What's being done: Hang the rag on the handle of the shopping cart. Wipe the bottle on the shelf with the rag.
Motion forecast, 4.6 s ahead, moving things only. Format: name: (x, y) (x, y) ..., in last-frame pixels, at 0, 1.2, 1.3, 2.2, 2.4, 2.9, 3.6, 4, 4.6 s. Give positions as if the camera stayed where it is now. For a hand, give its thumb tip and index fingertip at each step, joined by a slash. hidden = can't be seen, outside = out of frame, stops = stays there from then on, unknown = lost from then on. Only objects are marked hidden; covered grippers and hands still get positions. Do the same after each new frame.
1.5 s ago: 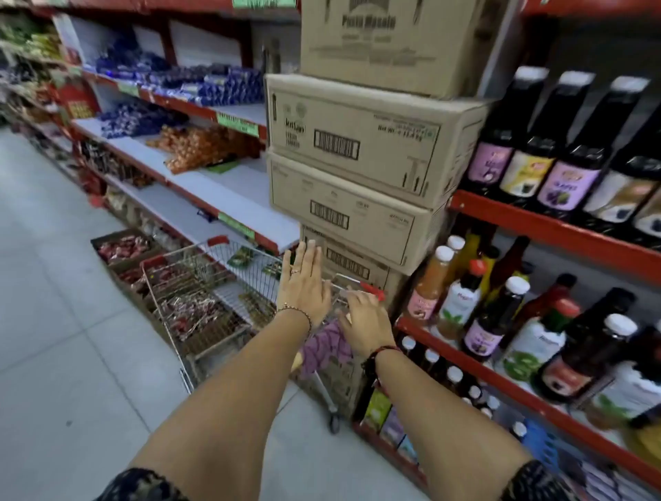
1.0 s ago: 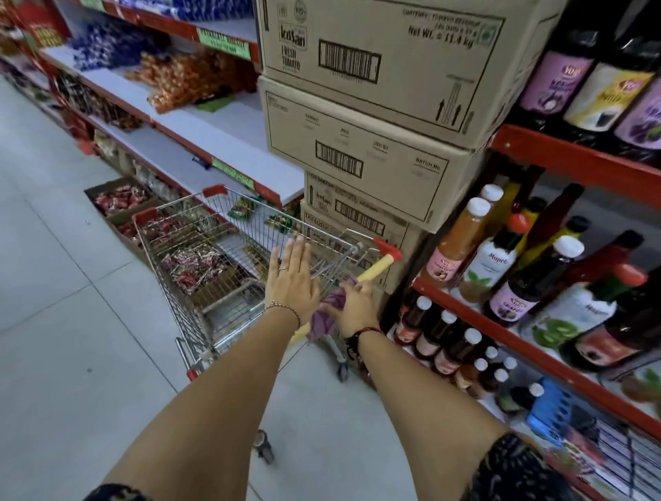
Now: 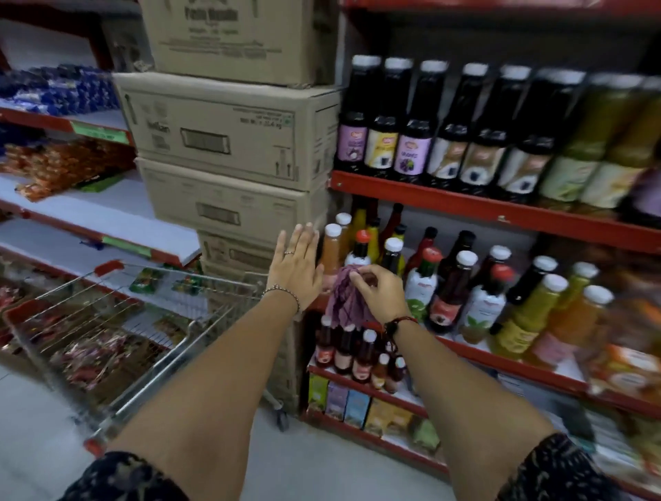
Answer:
purple checked rag: (347, 297) (456, 89) (457, 89) (450, 132) (464, 135) (486, 140) (484, 144) (561, 95) (545, 110)
left hand: (327, 261)/(320, 227) (481, 28)/(484, 61) (478, 26)/(486, 60) (475, 30)/(485, 62) (495, 27)/(506, 51) (520, 37)/(530, 66) (520, 37)/(531, 65) (582, 39)/(584, 69) (572, 42)/(584, 74)
right hand: (360, 271)/(362, 273) (463, 85)/(482, 72) (458, 102)/(478, 78) (454, 155)/(461, 131) (474, 146)/(484, 124) (494, 159)/(495, 133) (488, 163)/(490, 143) (557, 115)/(568, 91) (542, 131)/(550, 109)

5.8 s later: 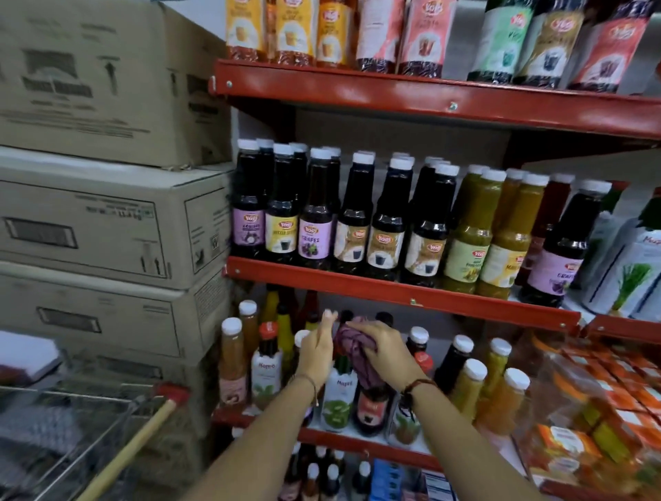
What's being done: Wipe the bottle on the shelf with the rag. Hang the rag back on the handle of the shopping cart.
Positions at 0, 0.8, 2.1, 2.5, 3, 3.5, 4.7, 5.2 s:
purple checked rag: (356, 349) (343, 356) (424, 373) (425, 376) (427, 375) (451, 360) (106, 477) outside
left hand: (329, 317)/(336, 319) (321, 352)/(335, 358) (397, 360)/(402, 371) (398, 358)/(409, 364) (409, 349)/(415, 362) (441, 354)/(434, 351) (73, 457)/(96, 449) outside/(61, 500)
right hand: (367, 341)/(349, 323) (357, 350)/(353, 345) (440, 363)/(427, 360) (437, 364)/(432, 359) (442, 367)/(432, 364) (445, 349)/(442, 333) (158, 485)/(157, 468) outside

